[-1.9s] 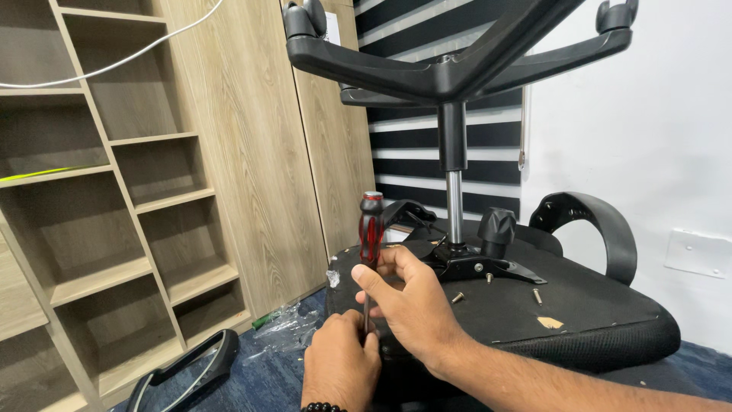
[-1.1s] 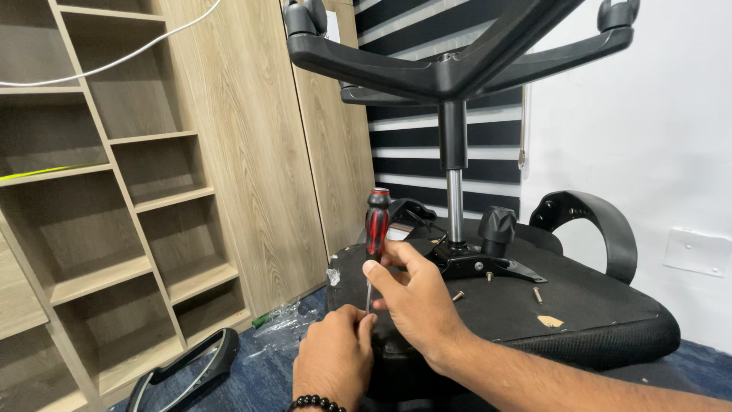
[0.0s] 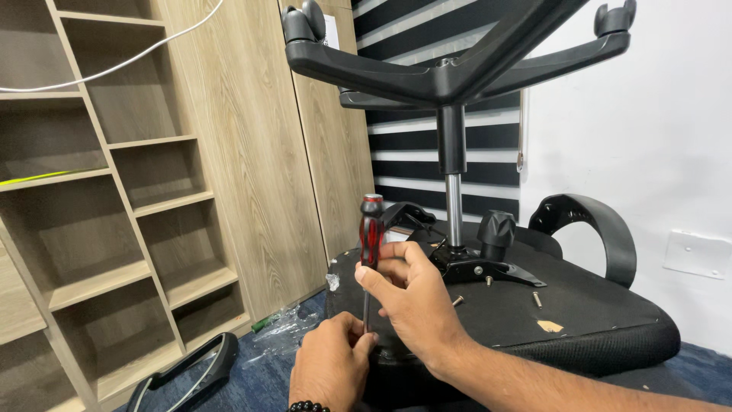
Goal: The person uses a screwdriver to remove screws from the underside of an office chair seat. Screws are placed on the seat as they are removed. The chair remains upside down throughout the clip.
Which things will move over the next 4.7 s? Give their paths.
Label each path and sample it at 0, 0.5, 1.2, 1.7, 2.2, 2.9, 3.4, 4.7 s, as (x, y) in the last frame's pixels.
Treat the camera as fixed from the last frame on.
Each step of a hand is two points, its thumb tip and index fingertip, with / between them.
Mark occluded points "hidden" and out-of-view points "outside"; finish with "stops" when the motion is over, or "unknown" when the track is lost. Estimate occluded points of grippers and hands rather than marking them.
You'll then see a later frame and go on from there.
red and black screwdriver: (369, 255) (367, 253) (379, 250) (378, 254) (380, 255) (390, 254) (382, 256) (359, 258)
right hand: (362, 271)/(375, 258) (360, 274)/(366, 261) (370, 269)/(375, 254) (373, 269)/(373, 257) (367, 275)/(373, 262) (377, 271)/(374, 259) (373, 273)/(387, 251) (356, 283)/(357, 254)

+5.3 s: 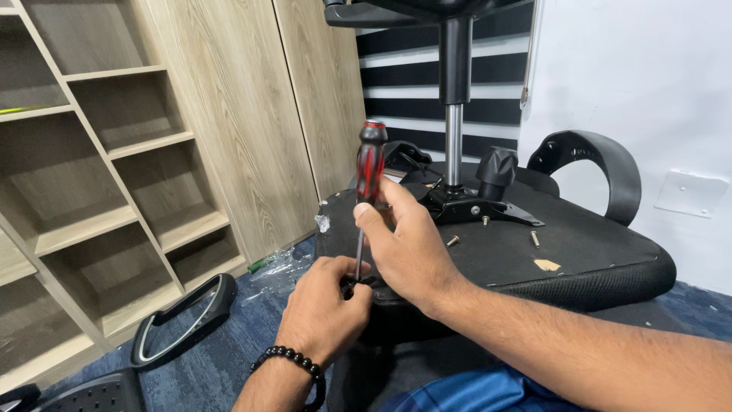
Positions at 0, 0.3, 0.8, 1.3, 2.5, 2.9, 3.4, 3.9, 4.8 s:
left hand: (362, 287)/(362, 272) (360, 285)/(360, 276) (371, 283)/(357, 287) (361, 288)/(364, 275) (365, 283)/(368, 271) (372, 283)/(367, 276) (368, 283)/(367, 275) (366, 277)/(366, 263) (369, 280)/(364, 273)
right hand: (361, 208)/(357, 185) (357, 207)/(356, 197) (357, 208)/(359, 181) (360, 206)/(361, 181) (359, 201)/(367, 184) (352, 207)/(365, 184) (355, 204)/(362, 183) (363, 201)/(376, 174) (362, 207)/(365, 192)

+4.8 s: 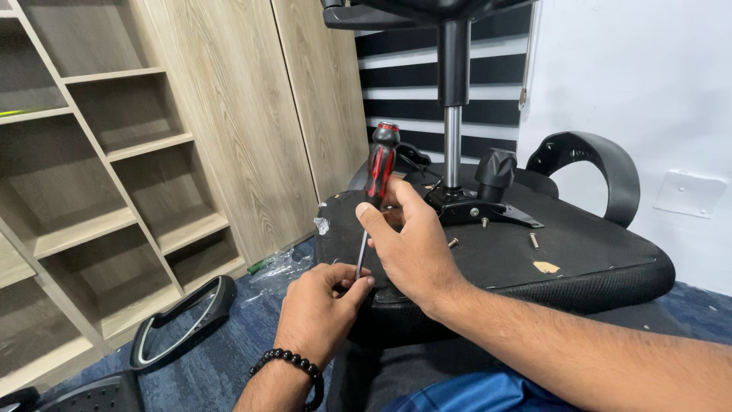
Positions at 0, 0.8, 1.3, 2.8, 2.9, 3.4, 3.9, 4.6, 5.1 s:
left hand: (369, 281)/(364, 275) (360, 292)/(365, 271) (369, 284)/(362, 286) (365, 283)/(363, 279) (367, 283)/(363, 282) (366, 276)/(361, 274) (373, 282)/(355, 286) (366, 280)/(363, 282) (374, 278)/(351, 290)
right hand: (361, 208)/(364, 193) (355, 209)/(365, 207) (352, 211)/(362, 184) (351, 210)/(355, 189) (348, 212)/(351, 198) (362, 206)/(366, 178) (353, 206)/(364, 180) (356, 210)/(372, 177) (355, 209)/(376, 172)

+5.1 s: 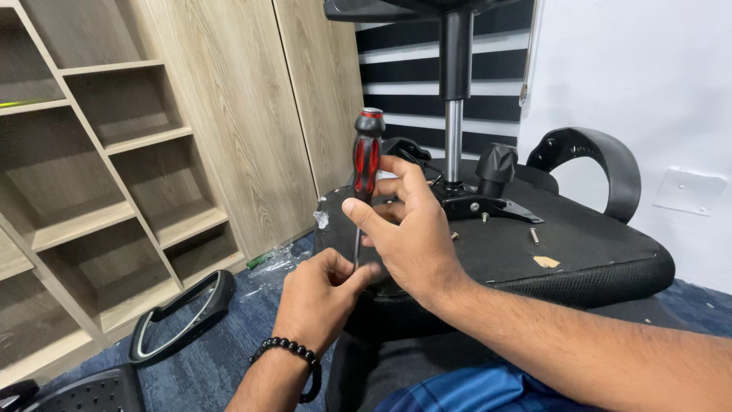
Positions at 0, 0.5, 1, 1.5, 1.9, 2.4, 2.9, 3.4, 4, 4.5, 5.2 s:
red and black screwdriver: (364, 180) (382, 182) (361, 177) (370, 176) (380, 177) (379, 177) (375, 176) (376, 178) (357, 178) (358, 181) (363, 179)
left hand: (373, 274)/(349, 286) (366, 274)/(359, 275) (368, 268)/(349, 282) (367, 272)/(359, 276) (364, 267)/(362, 264) (371, 273)/(359, 280) (366, 274)/(355, 281) (362, 276)/(362, 270) (371, 276)/(355, 279) (369, 272)/(364, 273) (364, 260)/(361, 261)
right hand: (354, 204)/(374, 167) (355, 200)/(365, 179) (356, 205)/(374, 174) (357, 200)/(362, 185) (361, 196)/(375, 171) (365, 198)/(369, 186) (356, 200)/(368, 175) (365, 196)/(379, 171) (348, 205)/(340, 204) (354, 204)/(343, 205) (355, 201)/(359, 192)

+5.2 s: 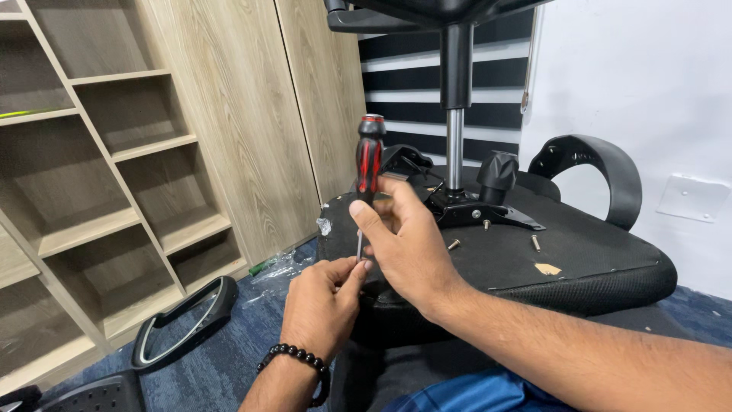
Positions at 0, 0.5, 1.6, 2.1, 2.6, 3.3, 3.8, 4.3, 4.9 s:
red and black screwdriver: (366, 184) (366, 184) (369, 185) (377, 183) (381, 182) (384, 182) (364, 184) (371, 182) (387, 182)
left hand: (367, 265)/(363, 266) (367, 264)/(364, 263) (367, 275)/(367, 271) (370, 270)/(365, 275) (368, 270)/(362, 270) (373, 278)/(357, 279) (367, 268)/(368, 262) (375, 277)/(368, 269) (373, 280)/(363, 276)
right hand: (358, 206)/(362, 198) (365, 202)/(357, 184) (365, 203)/(360, 177) (373, 202)/(374, 169) (371, 202)/(374, 174) (378, 198)/(371, 181) (361, 203)/(354, 199) (364, 205)/(373, 167) (373, 196)/(373, 178)

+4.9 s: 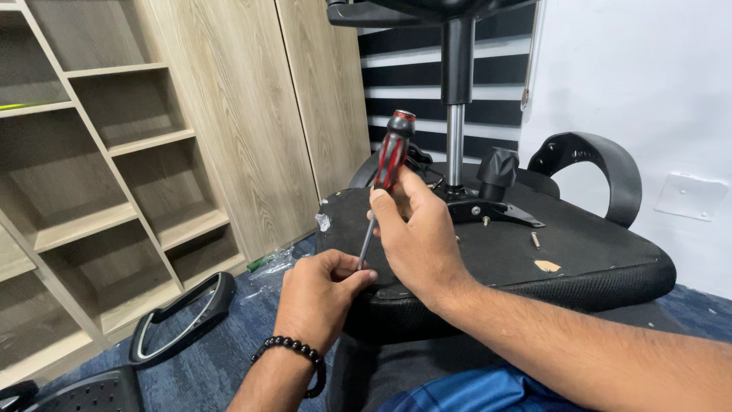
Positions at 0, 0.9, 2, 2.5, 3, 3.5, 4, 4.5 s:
red and black screwdriver: (385, 179) (391, 181) (378, 178) (374, 177) (372, 181) (372, 177) (369, 180) (396, 166)
left hand: (372, 277)/(361, 273) (363, 277)/(363, 274) (366, 279)/(361, 276) (369, 279)/(359, 278) (368, 282)/(358, 283) (363, 273)/(365, 269) (374, 282)/(355, 287) (367, 282)/(353, 279)
right hand: (372, 193)/(372, 175) (373, 194)/(373, 190) (363, 194)/(367, 167) (360, 199)/(368, 161) (352, 204)/(355, 191) (364, 199)/(371, 159) (356, 200)/(362, 187) (383, 185)/(382, 167)

